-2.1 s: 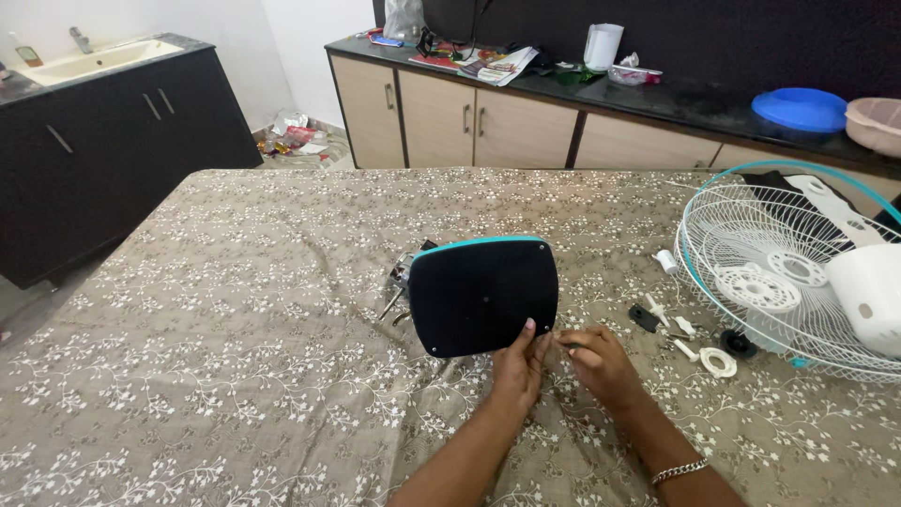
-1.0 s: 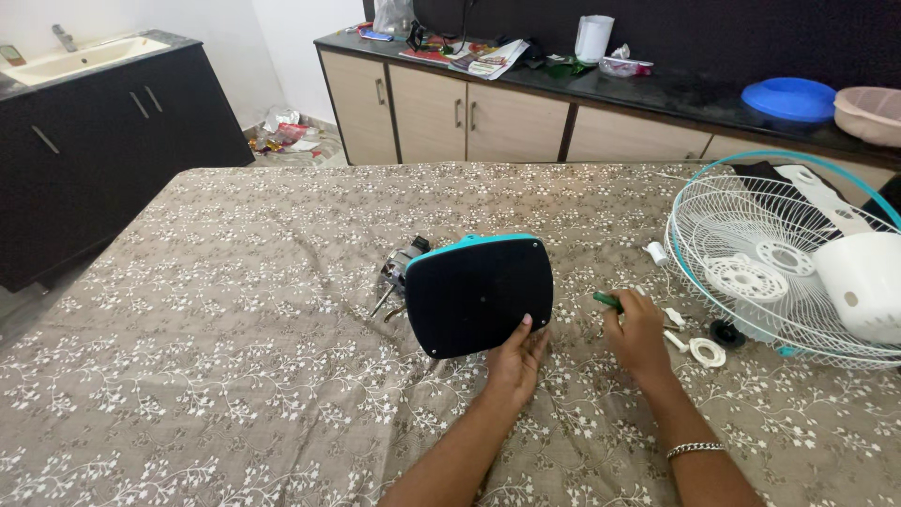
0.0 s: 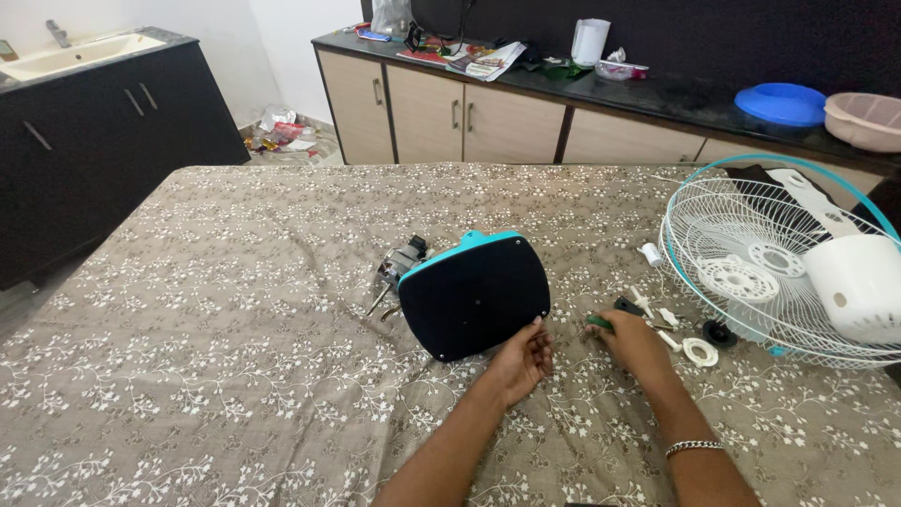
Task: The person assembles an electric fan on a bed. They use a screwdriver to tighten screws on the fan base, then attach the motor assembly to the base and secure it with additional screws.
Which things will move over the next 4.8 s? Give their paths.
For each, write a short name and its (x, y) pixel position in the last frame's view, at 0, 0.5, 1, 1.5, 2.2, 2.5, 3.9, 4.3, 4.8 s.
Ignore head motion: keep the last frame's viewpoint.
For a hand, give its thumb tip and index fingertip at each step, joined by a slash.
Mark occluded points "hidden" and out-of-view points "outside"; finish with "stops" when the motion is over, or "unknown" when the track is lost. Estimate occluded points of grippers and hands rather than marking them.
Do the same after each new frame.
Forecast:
turquoise fan base with black bottom: (474, 296) (496, 301) (499, 301) (497, 301) (507, 284) (507, 284) (525, 294) (522, 289) (518, 287)
green screwdriver: (601, 323) (612, 306) (583, 314) (567, 318) (510, 319) (480, 290) (510, 290) (509, 314) (490, 339)
left hand: (538, 321)/(544, 335) (552, 335)/(554, 347) (435, 287)/(407, 269) (443, 293)/(436, 265) (440, 297)/(429, 274) (439, 300)/(434, 274) (486, 296)/(469, 279) (472, 287)/(465, 281) (476, 294)/(459, 280)
right hand: (597, 331)/(594, 322) (599, 305)/(597, 307) (566, 315)/(561, 307) (553, 321)/(545, 313) (493, 325)/(490, 322) (464, 297)/(462, 296) (503, 291)/(494, 298) (501, 315)/(492, 320) (480, 345)/(481, 339)

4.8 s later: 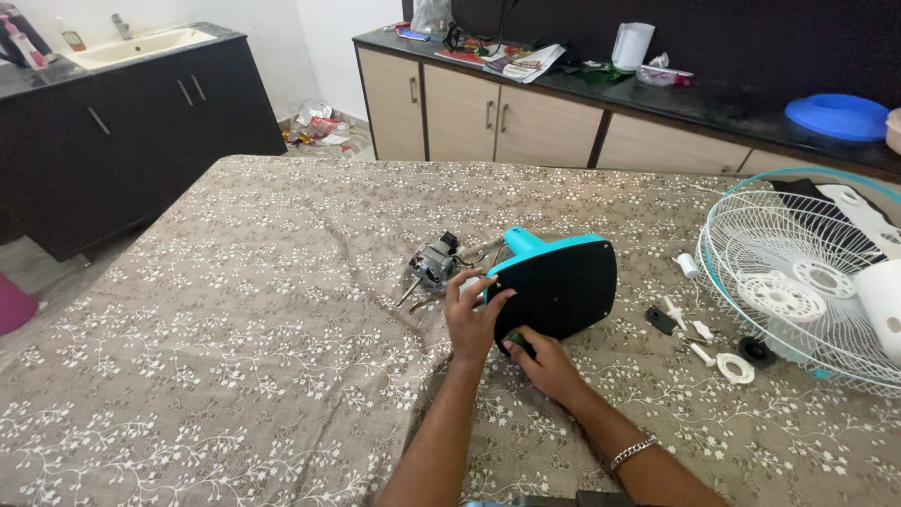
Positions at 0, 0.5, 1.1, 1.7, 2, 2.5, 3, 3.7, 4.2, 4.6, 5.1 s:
green screwdriver: (518, 341) (517, 343) (514, 349) (544, 327) (518, 326) (507, 320) (510, 317) (511, 316) (492, 306) stops
left hand: (508, 294)/(493, 279) (496, 290)/(488, 272) (500, 290)/(489, 266) (484, 291)/(471, 270) (490, 293)/(475, 273) (484, 297)/(476, 277) (485, 296)/(479, 285) (484, 296)/(480, 287) (478, 294)/(479, 287) (481, 296)/(480, 284) (482, 296)/(476, 277)
right hand: (508, 346)/(509, 340) (509, 346)/(504, 339) (505, 354)/(503, 347) (531, 330)/(529, 320) (501, 330)/(502, 313) (492, 318)/(492, 302) (495, 314)/(496, 300) (493, 313)/(495, 299) (490, 316)/(492, 310) (487, 327)/(477, 313) (494, 322)/(488, 309)

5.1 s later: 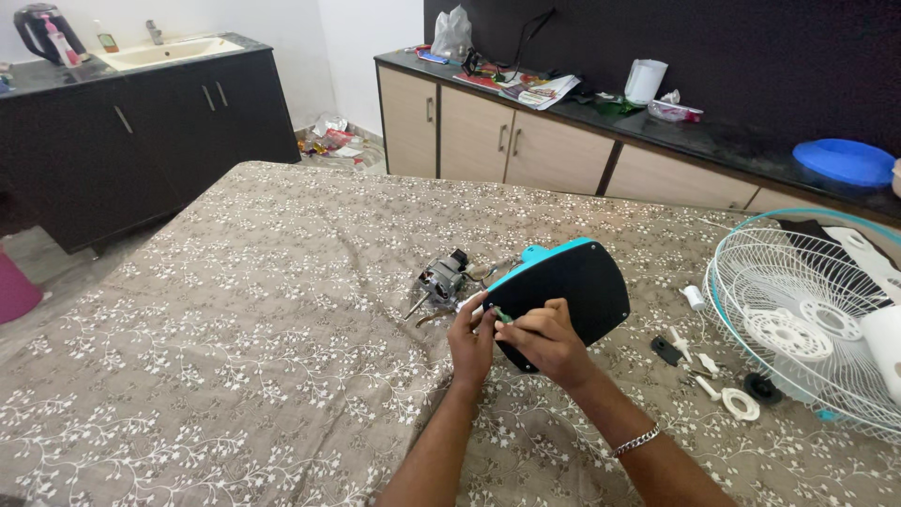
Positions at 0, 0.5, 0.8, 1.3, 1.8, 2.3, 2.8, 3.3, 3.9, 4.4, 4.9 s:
turquoise fan base with black bottom: (558, 300) (558, 299) (559, 302) (559, 301) (560, 300) (558, 301) (558, 301) (560, 302) (560, 304) (566, 308) (578, 313)
green screwdriver: (503, 317) (504, 320) (504, 322) (504, 315) (504, 317) (503, 318) hidden hidden (492, 350) (596, 341) (685, 369)
left hand: (491, 313)/(486, 294) (491, 311)/(484, 292) (494, 313)/(491, 294) (495, 313)/(491, 299) (492, 313)/(495, 303) (491, 312)/(494, 300) (493, 311)/(487, 295) (495, 313)/(495, 304) (498, 316)/(486, 292) (517, 321)/(497, 294) (536, 345)/(521, 316)
right hand: (504, 339)/(499, 325) (504, 351)/(494, 334) (499, 346)/(494, 335) (512, 338)/(501, 326) (504, 348)/(496, 333) (509, 345)/(498, 334) (511, 336)/(499, 323) (511, 339)/(496, 326) (491, 344)/(488, 337) (580, 350)/(589, 320) (675, 377)/(683, 347)

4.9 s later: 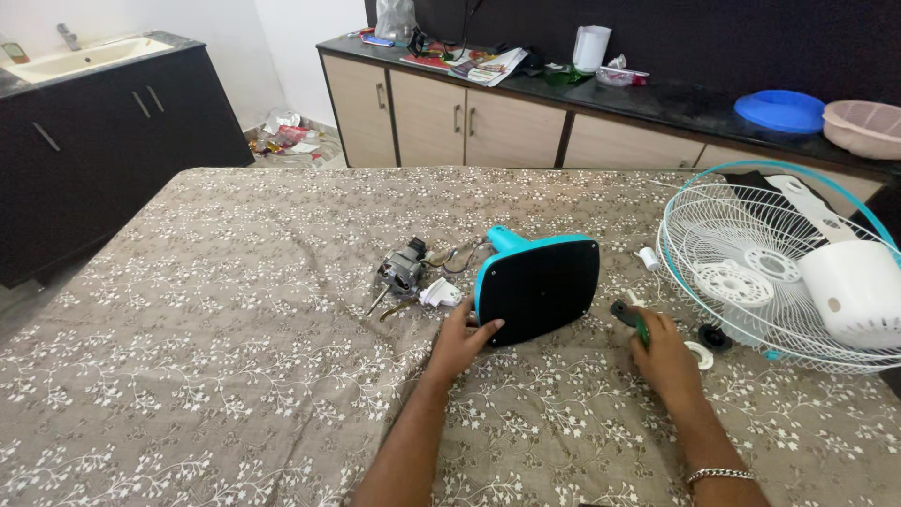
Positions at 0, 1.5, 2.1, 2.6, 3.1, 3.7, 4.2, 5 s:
turquoise fan base with black bottom: (536, 287) (525, 299) (525, 299) (529, 301) (539, 285) (544, 280) (549, 272) (554, 274)
green screwdriver: (641, 328) hidden hidden hidden hidden (635, 368) stops
left hand: (498, 324)/(482, 297) (441, 298)/(463, 297) (431, 289)/(453, 294) (497, 333)/(475, 301) (503, 333)/(493, 310) (438, 317)/(438, 275) (446, 315)/(422, 272) (422, 285)/(412, 246)
right hand: (632, 337)/(638, 307) (607, 341)/(605, 328) (589, 347)/(594, 336) (585, 350)/(598, 334) (581, 347)/(594, 328) (508, 339)/(560, 282) (547, 328)/(581, 282) (545, 327)/(583, 290)

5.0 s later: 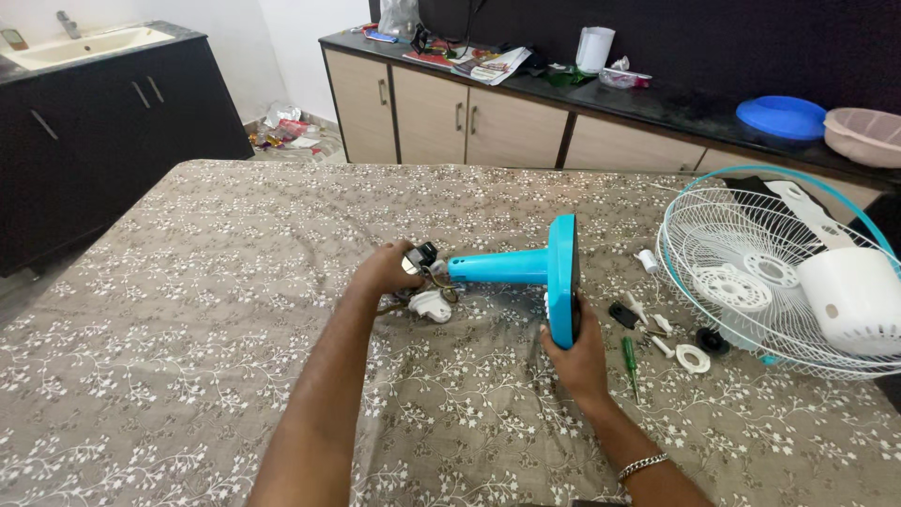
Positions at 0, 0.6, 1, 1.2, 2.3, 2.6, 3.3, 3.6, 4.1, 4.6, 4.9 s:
turquoise fan base with black bottom: (552, 276) (552, 277) (552, 278) (552, 279) (554, 280) (567, 280) (571, 279) (567, 279) stops
metal fan motor assembly: (408, 263) (376, 287) (377, 293) (366, 305) (371, 300) (372, 301) (367, 302) (365, 302) (368, 299) (368, 298) (377, 299)
left hand: (419, 285)/(410, 245) (406, 294)/(354, 259) (406, 299)/(372, 261) (411, 291)/(419, 263) (444, 315)/(436, 285) (439, 309)/(434, 293) (435, 308)/(437, 289) (424, 292)/(435, 286) (434, 312)/(429, 294) (429, 309)/(418, 294) (411, 324)/(420, 306)
right hand: (542, 329)/(581, 292) (550, 329)/(586, 295) (559, 331)/(587, 299) (559, 331)/(587, 299) (561, 327)/(588, 301) (577, 323)/(608, 307) (580, 322)/(618, 302) (578, 324)/(619, 302) (574, 324)/(600, 308) stops

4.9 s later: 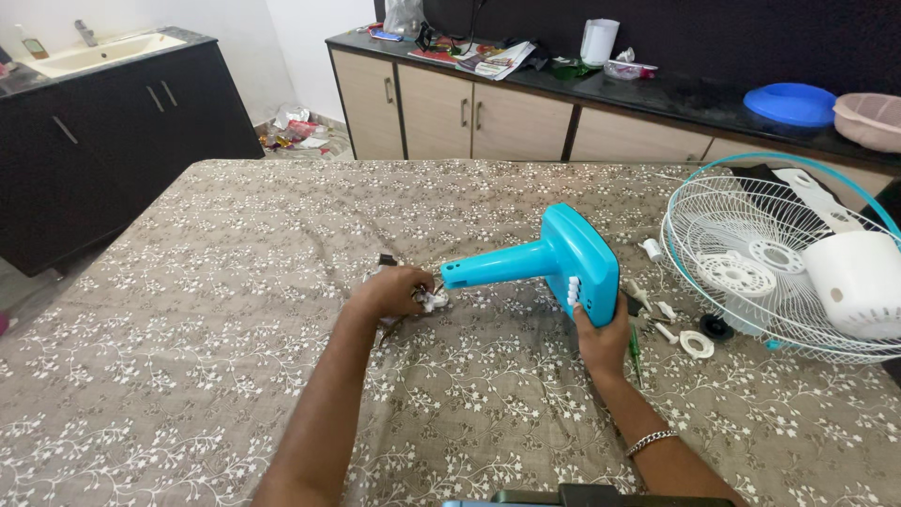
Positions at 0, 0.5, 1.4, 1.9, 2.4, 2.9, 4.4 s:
turquoise fan base with black bottom: (566, 262) (557, 265) (566, 263) (557, 264) (555, 265) (551, 266) (543, 268)
left hand: (419, 308)/(428, 291) (419, 285)/(425, 271) (424, 293)/(423, 276) (426, 290)/(424, 276) (419, 294)/(420, 264) (420, 281)/(412, 262) (418, 269)/(414, 259)
right hand: (576, 306)/(603, 290) (569, 311)/(595, 291) (577, 307)/(605, 290) (571, 311)/(599, 287) (569, 310)/(595, 291) (562, 313)/(588, 290) (545, 321)/(573, 286)

